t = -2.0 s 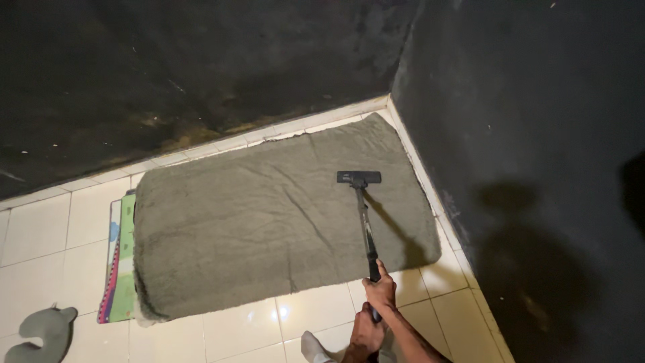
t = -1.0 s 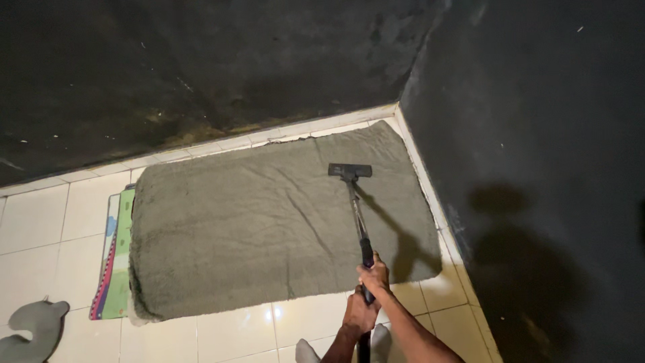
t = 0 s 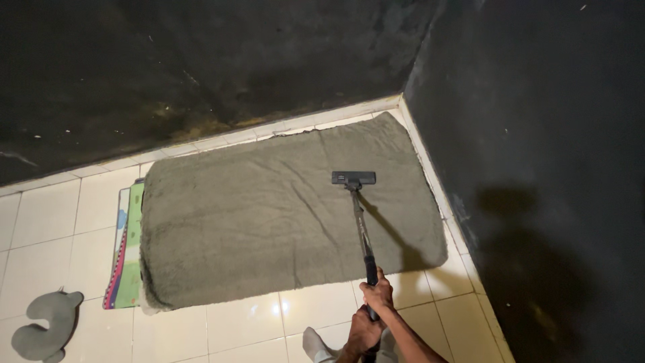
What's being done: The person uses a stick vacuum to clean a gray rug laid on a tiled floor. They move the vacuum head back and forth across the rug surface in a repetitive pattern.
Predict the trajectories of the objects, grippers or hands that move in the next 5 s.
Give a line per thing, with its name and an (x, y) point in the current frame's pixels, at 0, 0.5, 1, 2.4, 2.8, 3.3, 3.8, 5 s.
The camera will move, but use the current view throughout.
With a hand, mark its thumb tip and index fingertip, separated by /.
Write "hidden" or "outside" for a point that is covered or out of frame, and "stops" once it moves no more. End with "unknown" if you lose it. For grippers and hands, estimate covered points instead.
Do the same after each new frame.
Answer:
black and silver stick vacuum: (367, 244) (366, 235) (358, 213) (353, 248) (350, 246) (343, 226) (333, 211) (339, 249)
left hand: (386, 318)/(376, 312) (384, 309)/(373, 304) (380, 283)/(368, 276) (376, 321)/(365, 318) (370, 317)/(360, 313) (365, 296)/(351, 290) (358, 271)/(348, 270) (369, 313)/(359, 312)
right hand: (362, 284)/(373, 265) (363, 273)/(373, 256) (358, 251)/(364, 239) (351, 290)/(359, 272) (350, 283)/(358, 269) (345, 263)/(352, 247) (336, 245)/(342, 229) (343, 288)/(350, 268)

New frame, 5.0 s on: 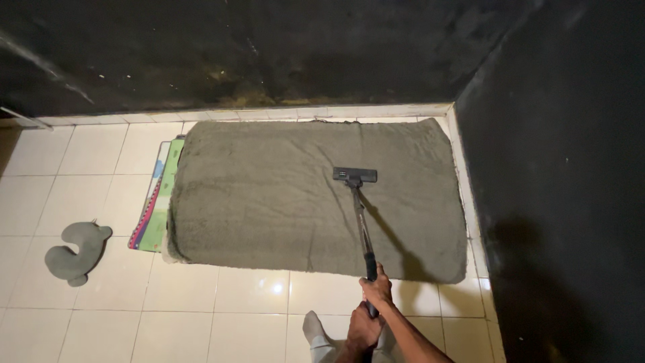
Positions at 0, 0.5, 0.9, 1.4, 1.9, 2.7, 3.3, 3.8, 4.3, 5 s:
black and silver stick vacuum: (367, 241) (364, 242) (361, 227) (356, 205) (354, 226) (359, 248) (356, 234) (346, 205) (343, 219) (342, 234)
left hand: (385, 311)/(374, 307) (381, 312)/(369, 310) (376, 301)/(363, 294) (372, 272)/(360, 268) (370, 294)/(361, 290) (382, 323)/(367, 318) (376, 304)/(362, 302) (366, 269)/(354, 266) (366, 280)/(355, 281) (363, 304)/(351, 302)
right hand: (362, 280)/(372, 262) (360, 280)/(371, 265) (358, 266)/(369, 248) (353, 242)/(361, 224) (352, 262)/(359, 245) (357, 287)/(368, 267) (354, 271)/(364, 250) (345, 242)/(354, 220) (343, 255)/(351, 234) (339, 271)/(349, 251)

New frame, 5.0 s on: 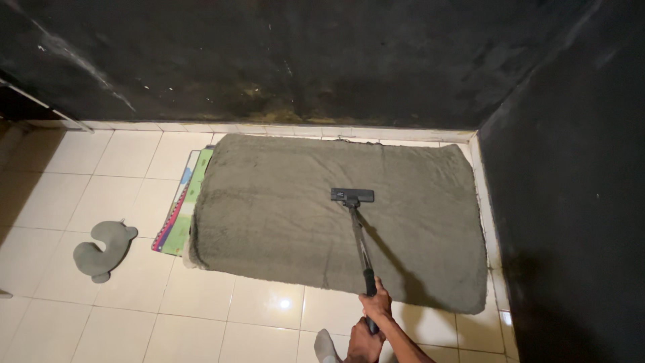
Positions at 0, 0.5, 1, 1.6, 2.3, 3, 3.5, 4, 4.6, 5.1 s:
black and silver stick vacuum: (366, 258) (362, 256) (356, 234) (352, 235) (355, 259) (352, 259) (349, 222) (345, 221) (348, 240) (351, 259)
left hand: (385, 332)/(373, 329) (379, 330)/(368, 328) (375, 303)/(363, 298) (373, 294)/(363, 292) (377, 331)/(365, 329) (374, 331)/(362, 330) (374, 290)/(360, 286) (370, 277)/(359, 279) (374, 300)/(364, 301) (381, 325)/(367, 327)
right hand: (362, 296)/(371, 276) (357, 294)/(370, 271) (353, 271)/(363, 248) (351, 268)/(361, 248) (354, 298)/(363, 276) (352, 298)/(363, 275) (350, 262)/(360, 238) (347, 255)/(356, 233) (350, 275)/(357, 253) (353, 295)/(363, 272)

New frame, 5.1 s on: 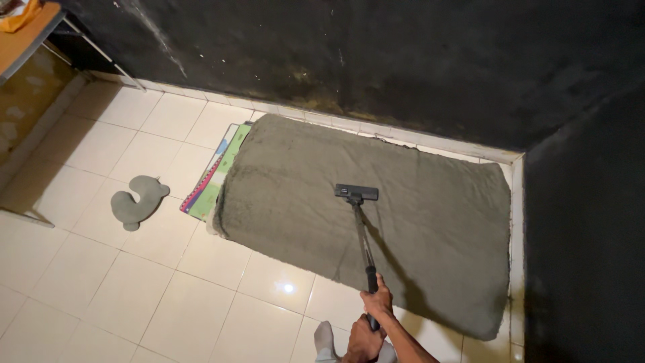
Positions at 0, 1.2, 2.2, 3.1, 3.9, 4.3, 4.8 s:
black and silver stick vacuum: (368, 255) (359, 227) (354, 243) (355, 252) (346, 218) (345, 227) (348, 246)
left hand: (385, 327)/(372, 325) (378, 293)/(364, 290) (377, 308)/(363, 309) (376, 322)/(362, 321) (366, 281)/(353, 280) (365, 285)/(354, 287) (371, 312)/(357, 315)
right hand: (363, 291)/(377, 271) (357, 265)/(369, 244) (354, 280)/(365, 257) (355, 291)/(366, 268) (346, 254)/(357, 234) (344, 262)/(355, 242) (347, 285)/(359, 261)

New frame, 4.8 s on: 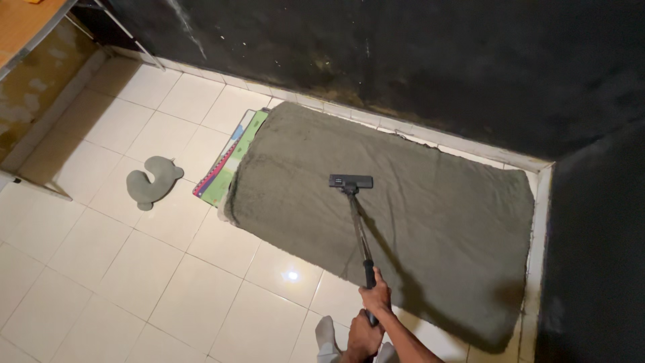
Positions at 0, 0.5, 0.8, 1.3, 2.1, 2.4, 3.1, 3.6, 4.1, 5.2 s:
black and silver stick vacuum: (365, 248) (365, 252) (363, 247) (359, 235) (343, 210) (343, 219) (337, 239) (336, 232) (334, 211) (340, 215)
left hand: (385, 319)/(370, 319) (384, 324)/(371, 326) (382, 322)/(366, 317) (378, 308)/(363, 303) (356, 272)/(347, 272) (356, 284)/(346, 283) (351, 313)/(341, 313) (349, 305)/(336, 299) (346, 279)/(333, 274) (356, 274)/(344, 276)
right hand: (361, 287)/(375, 264) (362, 292)/(373, 270) (360, 288)/(373, 265) (357, 274)/(369, 253) (340, 246)/(352, 226) (339, 256)/(353, 235) (334, 279)/(349, 257) (331, 271)/(345, 250) (330, 249)/(344, 228) (335, 249)/(350, 226)

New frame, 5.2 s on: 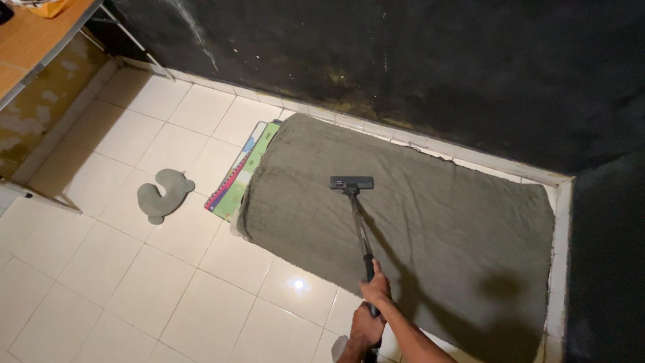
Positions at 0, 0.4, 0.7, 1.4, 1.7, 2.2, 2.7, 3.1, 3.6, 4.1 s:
black and silver stick vacuum: (366, 244) (366, 250) (366, 249) (363, 233) (358, 214) (355, 215) (356, 230) (357, 239) (350, 225) (336, 198)
left hand: (386, 311)/(372, 310) (386, 318)/(373, 319) (388, 319)/(373, 318) (382, 297)/(368, 295) (375, 282)/(362, 278) (374, 276)/(361, 275) (378, 298)/(363, 297) (379, 310)/(366, 308) (369, 295)/(356, 292) (353, 263)/(342, 258)
right hand: (360, 280)/(376, 255) (361, 287)/(376, 262) (361, 287)/(376, 263) (360, 269)/(371, 247) (355, 255)/(368, 233) (353, 251)/(365, 230) (354, 267)/(366, 243) (356, 278)/(367, 254) (349, 264)/(362, 242) (335, 237)/(348, 215)

